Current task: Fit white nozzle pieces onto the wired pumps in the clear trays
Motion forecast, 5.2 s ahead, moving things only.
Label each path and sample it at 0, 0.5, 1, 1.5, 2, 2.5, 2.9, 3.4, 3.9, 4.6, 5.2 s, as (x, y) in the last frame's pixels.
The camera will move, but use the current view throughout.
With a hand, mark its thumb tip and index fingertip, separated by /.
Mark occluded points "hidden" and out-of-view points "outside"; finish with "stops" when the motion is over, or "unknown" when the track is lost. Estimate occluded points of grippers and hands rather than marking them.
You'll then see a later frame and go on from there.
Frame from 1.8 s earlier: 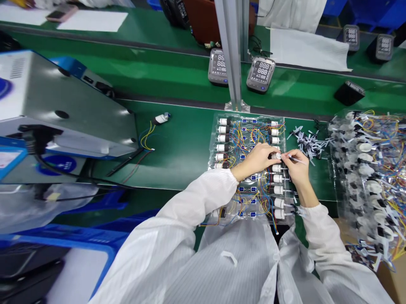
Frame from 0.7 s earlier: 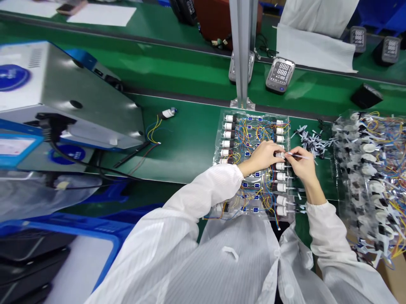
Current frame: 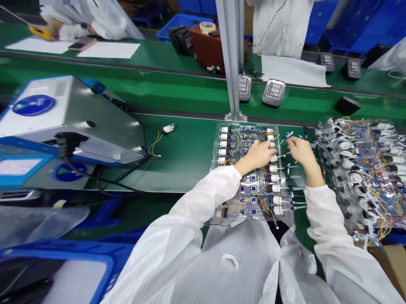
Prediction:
white nozzle piece with black joint: hidden (283, 137) (297, 116) (282, 144) (284, 145) (283, 143) (283, 146) stops
white nozzle piece with black joint: hidden hidden hidden hidden hidden hidden hidden hidden hidden (293, 133) (294, 120)
left hand: (273, 154)/(276, 153) (271, 154)/(274, 152) (272, 154)/(274, 149) (273, 154)/(274, 148) (274, 152)/(273, 147) (274, 152)/(273, 147) (275, 153)/(273, 148) (276, 153)/(274, 149) (276, 154)/(275, 149) (272, 147)/(272, 147) (269, 147)/(271, 141)
right hand: (288, 140)/(285, 143) (285, 142)/(285, 138) (296, 128)/(297, 121) (278, 149)/(282, 148) (276, 146)/(280, 147) (275, 146)/(279, 147) (275, 148)/(278, 149) (275, 148)/(279, 149) (275, 149)/(278, 151) (293, 133)/(295, 132) (300, 119)/(297, 117)

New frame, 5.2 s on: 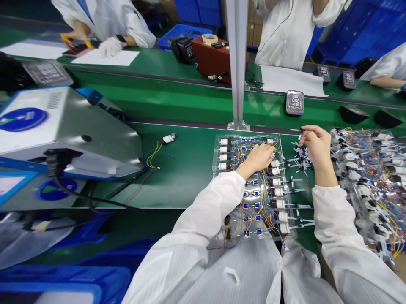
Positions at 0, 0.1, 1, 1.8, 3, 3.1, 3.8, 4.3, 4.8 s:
white nozzle piece with black joint: (299, 132) (294, 131) (284, 142) (284, 153) (285, 152) (284, 152) (283, 151) (286, 155) (287, 157)
left hand: (273, 157)/(275, 152) (273, 157)/(276, 150) (274, 157)/(276, 150) (275, 157)/(276, 151) (276, 157)/(277, 152) (277, 157)/(277, 152) (277, 157)/(277, 153) (273, 152)/(277, 151) (272, 145)/(273, 143)
right hand: (305, 131)/(301, 129) (296, 133)/(296, 129) (280, 146)/(283, 147) (277, 152)/(280, 152) (278, 152)/(280, 152) (277, 152)/(279, 152) (277, 152)/(277, 154) (283, 159)/(284, 149) (300, 149)/(297, 152)

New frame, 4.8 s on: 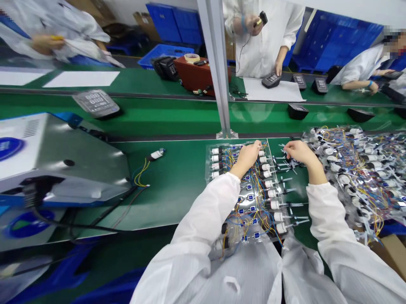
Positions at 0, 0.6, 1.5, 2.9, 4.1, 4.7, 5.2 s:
white nozzle piece with black joint: hidden (295, 168) (271, 145) (267, 146) (272, 147) stops
left hand: (260, 148)/(261, 146) (261, 154)/(261, 148) (262, 152)/(259, 149) (264, 153)/(261, 151) (258, 143)/(253, 146) (257, 147)/(261, 145) (260, 149)/(262, 146)
right hand: (286, 150)/(284, 152) (295, 173)/(295, 171) (262, 147)/(267, 146) (263, 148)/(265, 148) (267, 149)/(270, 146) (291, 143)/(289, 143) (291, 150)/(292, 151)

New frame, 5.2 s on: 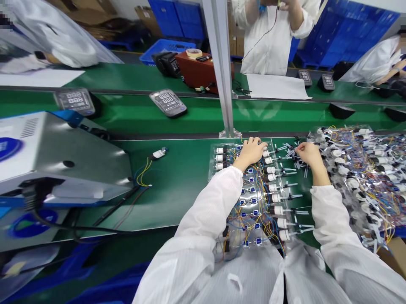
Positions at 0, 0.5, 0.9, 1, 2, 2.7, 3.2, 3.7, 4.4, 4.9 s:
white nozzle piece with black joint: (296, 147) (304, 135) (298, 120) (298, 119) (275, 142) (272, 142) (270, 143) (272, 142) (267, 139) (274, 135)
left hand: (263, 149)/(266, 146) (263, 148)/(266, 144) (265, 148)/(265, 144) (264, 148)/(264, 144) (265, 147)/(264, 142) (266, 146)/(265, 143) (266, 147)/(265, 143) (267, 147)/(265, 143) (264, 144)/(262, 142) (265, 137)/(261, 127)
right hand: (296, 150)/(297, 151) (306, 138)/(311, 135) (293, 127)/(293, 128) (292, 124)/(293, 126) (268, 143)/(271, 143) (266, 143)/(270, 143) (266, 143)/(267, 144) (267, 143)/(269, 143) (264, 140)/(262, 141) (298, 152)/(296, 151)

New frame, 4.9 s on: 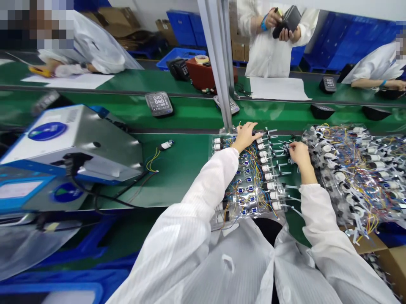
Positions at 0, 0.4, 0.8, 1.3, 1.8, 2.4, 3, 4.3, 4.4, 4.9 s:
white nozzle piece with black joint: (289, 147) (310, 152) (212, 231) (190, 224) (193, 222) (187, 228) (193, 223) (190, 231) stops
white wired pump: hidden (218, 220) (217, 220) (215, 219) (214, 218) (221, 212) (217, 214) (216, 216) stops
left hand: (261, 133)/(258, 124) (238, 167)/(241, 158) (235, 221)/(235, 223) (207, 217)/(207, 215) (207, 214)/(207, 214) (207, 217)/(207, 217) (209, 215)/(206, 214) (213, 220)/(209, 221) stops
right hand: (292, 149)/(290, 148) (302, 149)/(298, 148) (234, 226)/(219, 235) (218, 219)/(215, 221) (219, 221)/(216, 219) (221, 218)/(214, 213) (217, 219)/(212, 210) (215, 223)/(207, 218) stops

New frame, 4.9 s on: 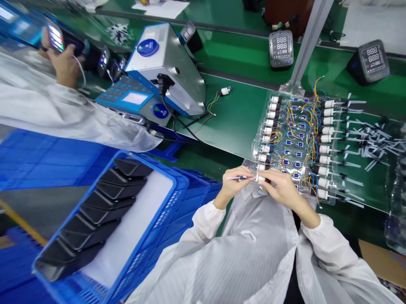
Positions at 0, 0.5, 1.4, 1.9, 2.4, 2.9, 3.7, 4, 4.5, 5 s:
white nozzle piece with black joint: hidden hidden hidden (393, 171) (250, 159) (244, 158) (248, 166) (248, 166) (248, 167) (248, 169)
left hand: (255, 180)/(253, 177) (256, 180)/(254, 177) (252, 186)/(253, 179) (223, 165)/(225, 157) (248, 158)/(252, 156) (253, 159)/(255, 158) (257, 166)/(258, 164) (257, 166)/(256, 165) (257, 166)/(257, 166) (258, 169)/(259, 168)
right hand: (260, 183)/(254, 175) (260, 182)/(255, 175) (361, 162)/(356, 150) (380, 170)/(387, 169) (257, 171)/(265, 179) (262, 171)/(259, 169) (261, 171)/(262, 162) (261, 170)/(260, 163) (260, 171)/(258, 163) (261, 172)/(257, 166)

